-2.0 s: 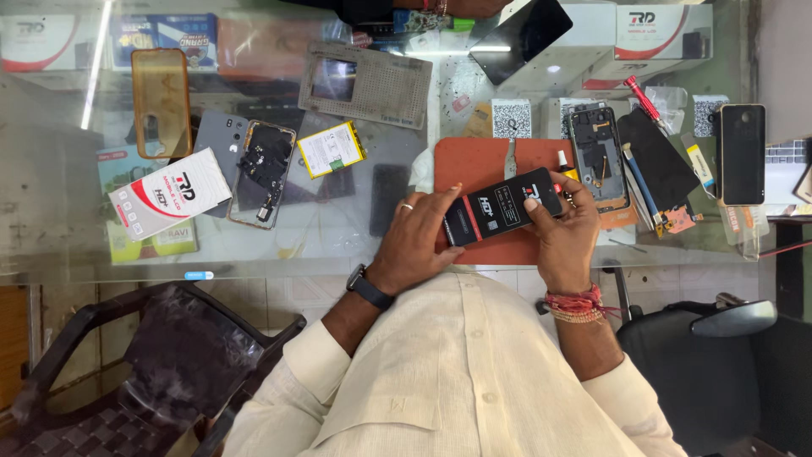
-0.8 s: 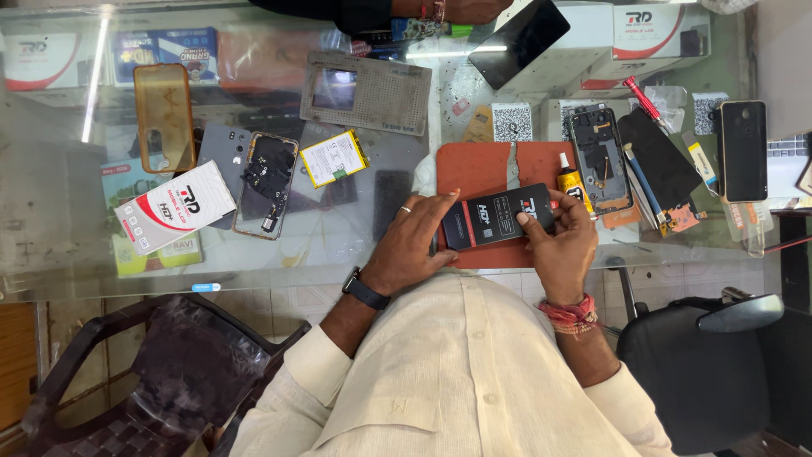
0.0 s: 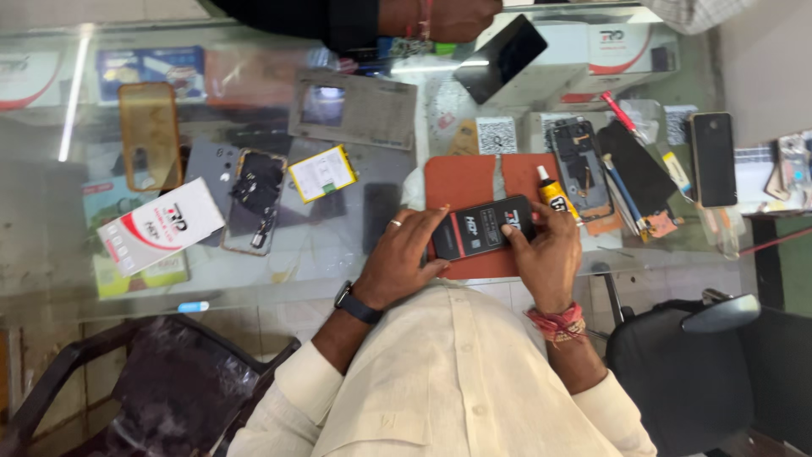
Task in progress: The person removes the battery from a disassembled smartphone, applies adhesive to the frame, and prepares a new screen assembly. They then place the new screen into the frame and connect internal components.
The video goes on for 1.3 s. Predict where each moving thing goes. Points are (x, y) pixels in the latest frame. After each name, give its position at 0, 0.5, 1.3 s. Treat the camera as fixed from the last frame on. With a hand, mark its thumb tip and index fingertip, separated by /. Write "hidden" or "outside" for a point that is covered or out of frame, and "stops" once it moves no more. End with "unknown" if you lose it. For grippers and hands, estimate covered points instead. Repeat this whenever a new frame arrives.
left hand: (445, 269)/(445, 208) (439, 262)/(441, 205) (429, 251)/(429, 202)

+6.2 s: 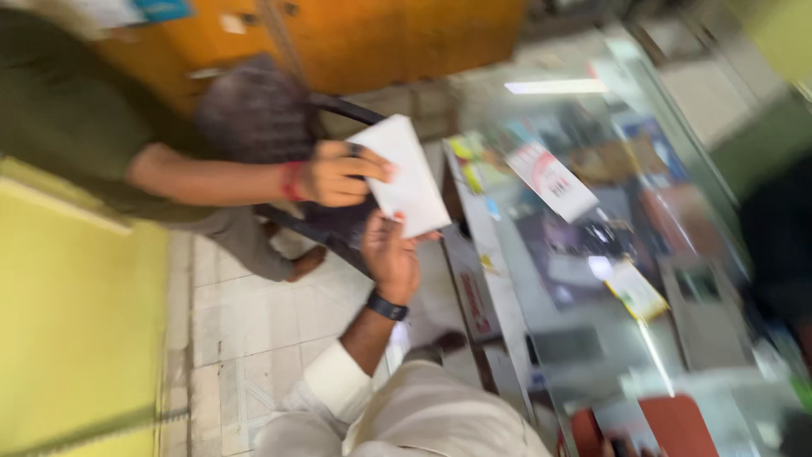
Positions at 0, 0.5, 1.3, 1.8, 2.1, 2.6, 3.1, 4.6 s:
white paper sleeve: (401, 178) (536, 416) (570, 415) (561, 318) (549, 325) (530, 338) (511, 350) (522, 354)
tempered glass protector with colorful print: hidden hidden outside outside outside outside (602, 448) outside
left hand: (396, 215)/(395, 201) (499, 385)/(503, 386) (557, 362)/(545, 353) (564, 342)/(578, 336) (556, 389)/(602, 370) (560, 397)/(612, 382) (558, 399)/(611, 383) (555, 323)/(544, 326)

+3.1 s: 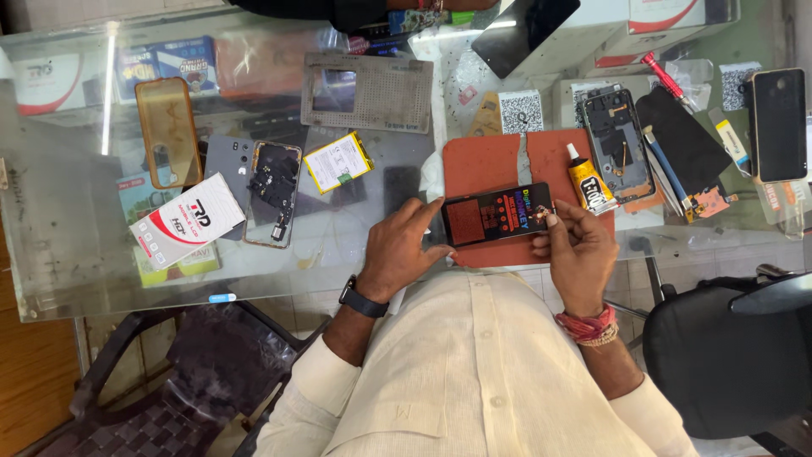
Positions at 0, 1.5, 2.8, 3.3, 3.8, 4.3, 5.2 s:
white paper sleeve: (398, 300) (403, 289) (422, 342) (410, 325) (360, 303) (312, 276) (308, 255)
tempered glass protector with colorful print: (500, 215) (510, 211) (480, 232) (471, 220) (439, 209) (404, 221) (382, 228)
left hand: (452, 255)/(441, 198) (374, 246)/(376, 256) (419, 370)/(418, 353) (404, 354)/(404, 344) (338, 319)/(344, 309) (298, 286)/(299, 281) (296, 260)/(292, 252)
right hand: (552, 217)/(555, 202) (522, 223)/(567, 199) (514, 218)/(530, 202) (505, 209)/(525, 196) (469, 202)/(496, 193) (435, 216)/(461, 205) (423, 207)/(421, 196)

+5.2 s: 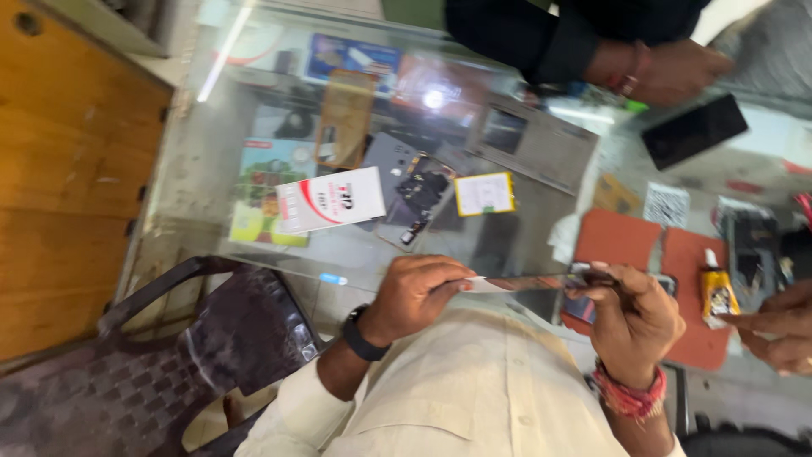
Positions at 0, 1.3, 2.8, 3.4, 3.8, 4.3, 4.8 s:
replacement screen with black RD front film and orange back: (581, 306) (581, 306) (669, 329) (583, 240) (573, 246) (572, 256) (512, 242)
phone mid-frame with orange flex cable: (662, 288) (662, 288) (662, 288) (635, 299) (622, 302) (634, 330) (676, 334)
white paper sleeve: (482, 284) (330, 192) (320, 201) stops
left hand: (465, 284)/(465, 276) (320, 179)/(316, 169) (644, 348)/(695, 314) (557, 226)/(586, 223) (543, 228)/(576, 226) (551, 248)/(565, 239) (499, 237)/(504, 225)
right hand: (597, 278)/(602, 267) (554, 324)/(574, 299) (708, 356)/(757, 328) (630, 338)/(652, 285) (625, 332)/(634, 272) (671, 343)/(657, 328) (704, 350)/(705, 348)

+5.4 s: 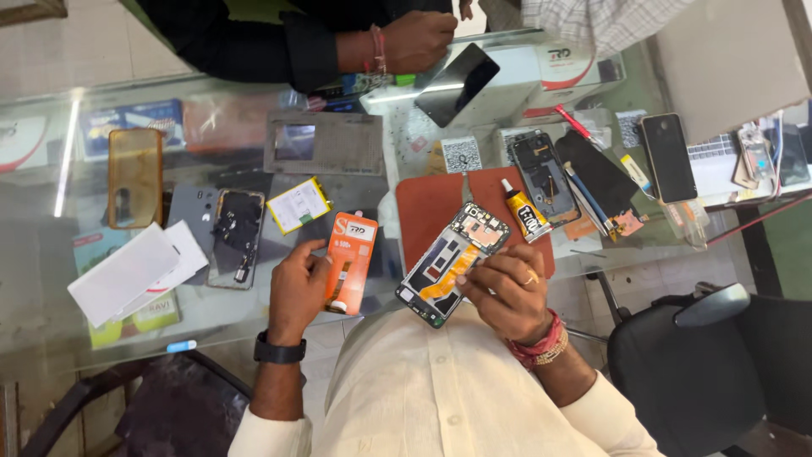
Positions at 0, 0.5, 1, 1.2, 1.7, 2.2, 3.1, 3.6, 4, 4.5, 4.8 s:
replacement screen with black RD front film and orange back: (349, 263) (360, 258) (361, 254) (358, 248) stops
phone mid-frame with orange flex cable: (453, 264) (454, 259) (442, 261) (424, 272) (409, 252) (422, 253) (446, 250) stops
left hand: (330, 258)/(323, 243) (362, 262)/(331, 232) (356, 244)/(345, 228) (401, 242)/(411, 230) (409, 232)/(406, 224) (420, 228)/(418, 220) (443, 229)/(442, 218) (447, 221)/(448, 219) (443, 222)/(442, 219) (445, 216)/(446, 218) (445, 215)/(446, 219)
right hand: (459, 282)/(460, 279) (458, 277)/(459, 275) (452, 280)/(450, 278) (440, 284)/(437, 286) (462, 239)/(464, 226) (457, 242)/(458, 238) (476, 243)/(475, 239) (478, 233)/(474, 227) (463, 221)/(461, 211) stops

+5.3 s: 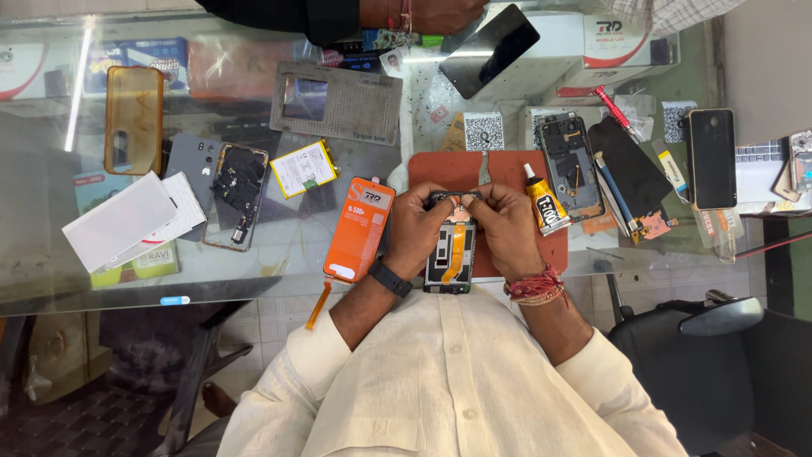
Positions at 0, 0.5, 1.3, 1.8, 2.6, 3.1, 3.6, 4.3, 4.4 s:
phone mid-frame with orange flex cable: (449, 241) (450, 241) (456, 236) (432, 233) (420, 231) (436, 244) (440, 250) stops
left hand: (453, 200)/(456, 203) (453, 197)/(454, 200) (457, 203)/(455, 188) (418, 189)/(432, 177) (393, 185)/(449, 187) (408, 202)/(461, 188) (419, 207)/(467, 199) (422, 207)/(457, 208) (424, 206)/(458, 206)
right hand: (467, 200)/(465, 201) (483, 199)/(473, 194) (491, 204)/(486, 199) (445, 249)/(453, 194) (465, 249)/(475, 205) (476, 239)/(491, 208) (483, 204)/(470, 197) (490, 198)/(473, 198) (490, 198)/(474, 198)

